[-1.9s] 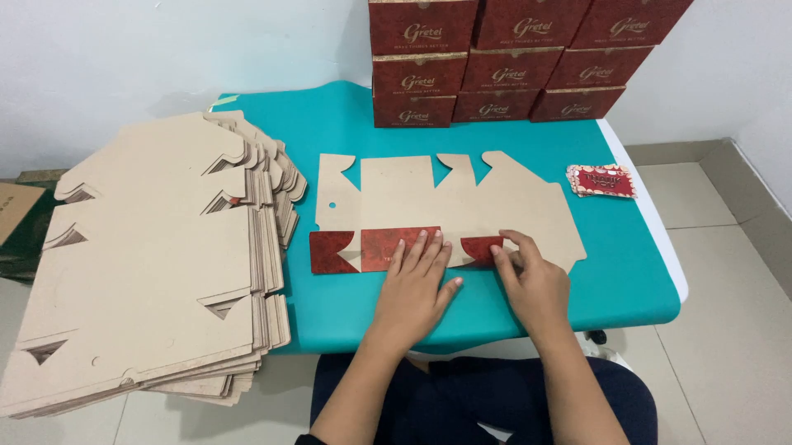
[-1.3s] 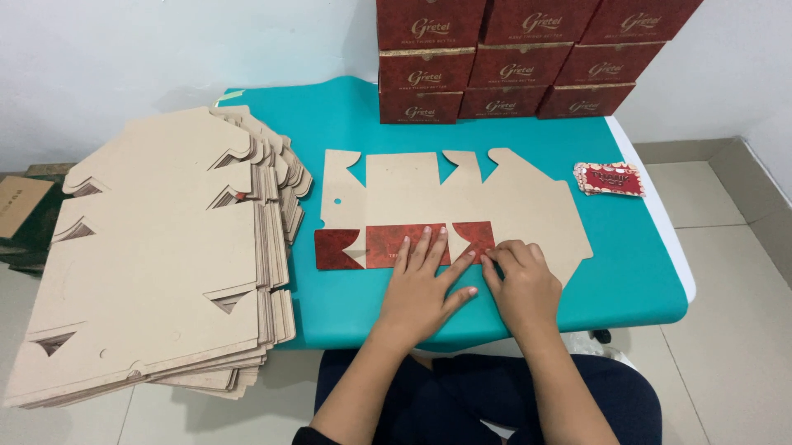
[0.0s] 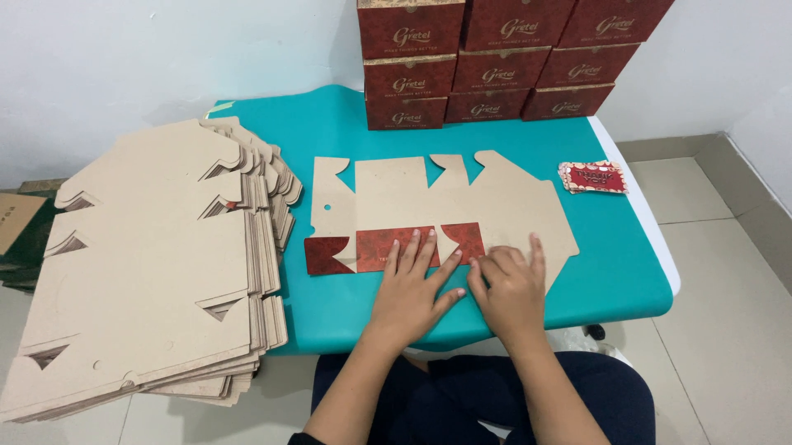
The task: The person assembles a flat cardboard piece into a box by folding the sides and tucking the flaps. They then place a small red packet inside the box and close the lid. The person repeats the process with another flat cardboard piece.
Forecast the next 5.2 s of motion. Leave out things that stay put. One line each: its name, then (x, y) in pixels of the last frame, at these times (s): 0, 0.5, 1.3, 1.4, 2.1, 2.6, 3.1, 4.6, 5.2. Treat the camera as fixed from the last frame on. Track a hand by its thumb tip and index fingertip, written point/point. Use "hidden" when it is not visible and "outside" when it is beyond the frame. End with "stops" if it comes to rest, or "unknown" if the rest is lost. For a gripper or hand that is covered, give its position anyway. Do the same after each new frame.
red and brown foldable cardboard box: (436, 214) (437, 214) (435, 211) (435, 211) (437, 211) (436, 212) (434, 213) (465, 247) (457, 234)
left hand: (466, 291)/(460, 255) (468, 293)/(459, 256) (467, 292)/(461, 255) (467, 292)/(461, 255) (468, 292)/(462, 254) (467, 292)/(460, 256) (467, 292)/(460, 256) (459, 290)/(451, 250) (398, 326)/(403, 315)
right hand: (474, 261)/(474, 264) (466, 277)/(465, 267) (523, 252)/(538, 240) (524, 253)/(531, 249) (490, 270)/(488, 268) (537, 262)/(537, 260) (565, 249)/(568, 245) (547, 365)/(552, 327) (421, 349)/(417, 338)

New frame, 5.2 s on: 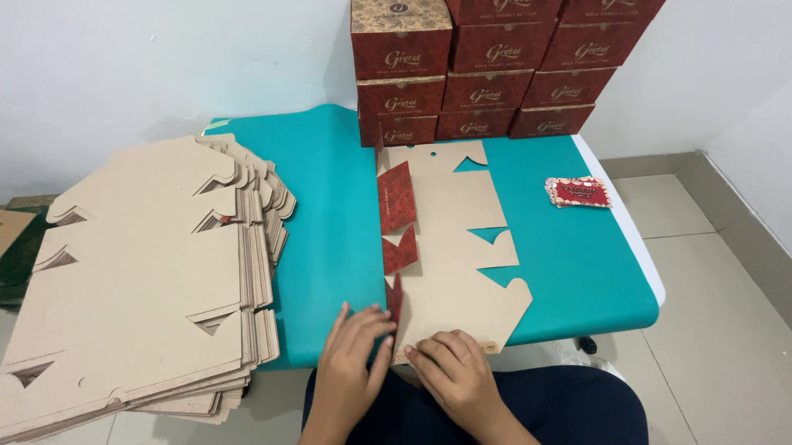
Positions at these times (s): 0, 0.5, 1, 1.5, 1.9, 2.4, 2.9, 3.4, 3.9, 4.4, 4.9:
red and brown foldable cardboard box: (448, 247) (443, 247) (444, 248) (450, 270) (462, 266) (469, 259) (468, 261) (467, 261) (467, 260) (447, 268) (449, 268)
left hand: (390, 338)/(395, 327) (397, 356)/(402, 349) (400, 356)/(400, 358) (337, 347)/(344, 346) (325, 279)/(321, 251) (346, 286)/(343, 284) (356, 316)/(349, 288) (361, 319)/(348, 290) (411, 302)/(414, 273) (390, 313)/(394, 293) (405, 301)/(396, 295)
right hand: (413, 362)/(409, 351) (426, 370)/(416, 355) (482, 349)/(479, 344) (485, 359)/(472, 351) (402, 326)/(392, 315) (385, 277)/(388, 241) (368, 304)/(362, 290) (411, 317)/(398, 294) (416, 333)/(407, 303) (431, 329)/(424, 305) (423, 293)/(438, 258)

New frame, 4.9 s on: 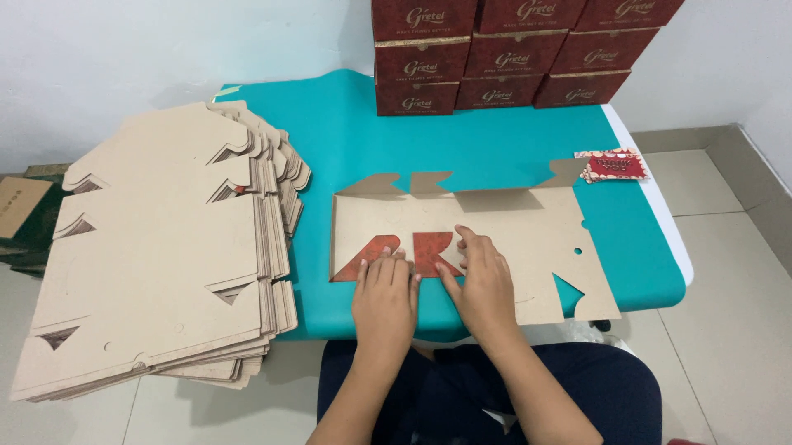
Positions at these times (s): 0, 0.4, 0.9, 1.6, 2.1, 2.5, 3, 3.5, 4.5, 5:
red and brown foldable cardboard box: (468, 242) (469, 241) (465, 241) (464, 241) (468, 230) (468, 226) (470, 229) (466, 220) stops
left hand: (421, 274)/(412, 269) (421, 280)/(415, 279) (422, 285)/(419, 274) (471, 286)/(467, 272) (480, 283)/(470, 260) (475, 274)/(473, 272) (486, 273)/(478, 270) (485, 275)/(480, 267) (495, 286)/(485, 267) (550, 294)/(538, 253)
right hand: (440, 267)/(457, 231) (432, 289)/(426, 269) (447, 293)/(436, 275) (500, 326)/(483, 284) (511, 261)/(540, 214) (513, 260)/(515, 239) (518, 262)/(516, 241) (517, 257)/(517, 237) (513, 284)/(502, 266) (543, 314)/(540, 264)

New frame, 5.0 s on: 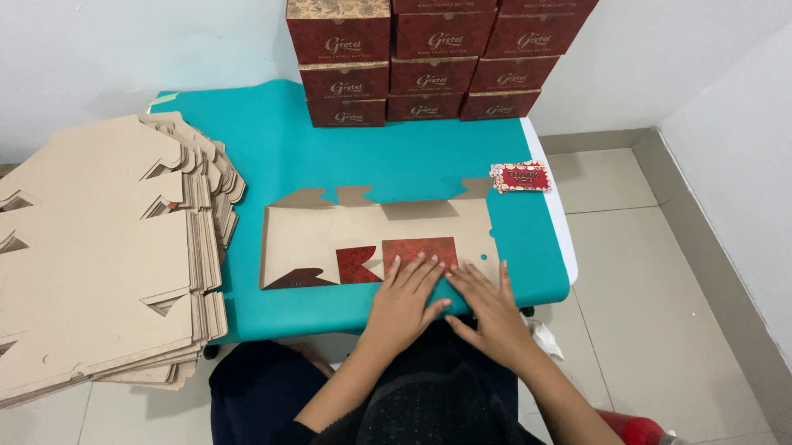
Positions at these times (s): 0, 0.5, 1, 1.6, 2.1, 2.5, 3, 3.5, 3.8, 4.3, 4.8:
red and brown foldable cardboard box: (380, 240) (362, 221) (361, 220) (359, 220) (358, 218) (363, 192) stops
left hand: (452, 300)/(445, 264) (427, 273)/(419, 244) (426, 270)/(418, 243) (431, 276)/(419, 244) (393, 245)/(389, 206) (404, 216)/(406, 207) (403, 221)/(410, 213) (407, 226)/(418, 208) (414, 225)/(418, 204) (347, 236)/(342, 217) (338, 239)/(339, 239)
right hand: (448, 317)/(445, 274) (472, 309)/(462, 259) (473, 287)/(470, 245) (463, 238)/(482, 205) (463, 245)/(454, 240) (445, 210)/(443, 203) (438, 220)/(437, 206) (433, 223)/(416, 216) (432, 225)/(419, 212) (439, 224)/(431, 218) (442, 219)/(434, 216)

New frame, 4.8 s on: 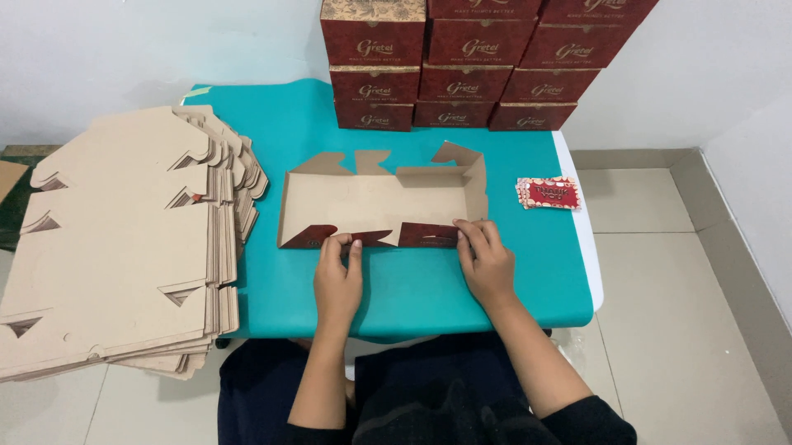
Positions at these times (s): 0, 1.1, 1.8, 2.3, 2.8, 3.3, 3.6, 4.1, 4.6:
red and brown foldable cardboard box: (385, 200) (402, 196) (400, 200) (412, 223) (426, 212) (426, 186) (433, 186) (457, 190) (456, 193)
left hand: (355, 243)/(356, 243) (415, 234)/(425, 226) (419, 241)/(434, 226) (376, 249)/(383, 259) (401, 223)/(391, 196) (406, 253)/(412, 236) (409, 246)/(420, 230) (426, 246)/(437, 231) (418, 241)/(421, 228)
right hand: (463, 231)/(455, 228) (461, 234)/(450, 231) (457, 240)/(446, 237) (500, 220)/(491, 202) (453, 249)/(443, 222) (458, 239)/(451, 231) (454, 242)/(455, 231) (458, 236)/(457, 225) (463, 236)/(449, 222)

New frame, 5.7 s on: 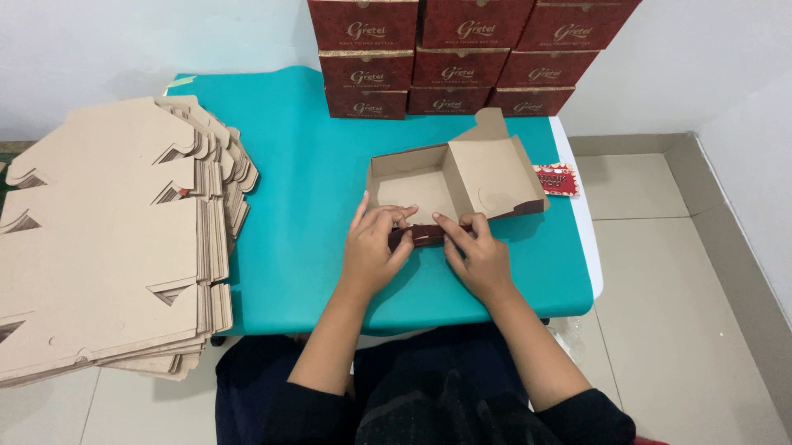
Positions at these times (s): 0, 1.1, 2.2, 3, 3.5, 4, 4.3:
red and brown foldable cardboard box: (453, 185) (452, 185) (437, 183) (452, 188) (455, 187) (458, 187) (447, 180)
small red thank-you card: (557, 180) (557, 180) (557, 180) (549, 180) (554, 188) (567, 186) (455, 191)
left hand: (412, 231)/(404, 233) (422, 233)/(423, 230) (383, 212)/(385, 206) (419, 248)/(413, 238) (426, 248)/(421, 224) (431, 251)/(424, 224) (428, 250)/(410, 238)
right hand: (449, 236)/(437, 219) (448, 237)/(435, 221) (470, 228)/(468, 200) (544, 200)/(542, 178) (539, 202)/(542, 190) (560, 193)/(555, 185) (463, 201)/(458, 197)

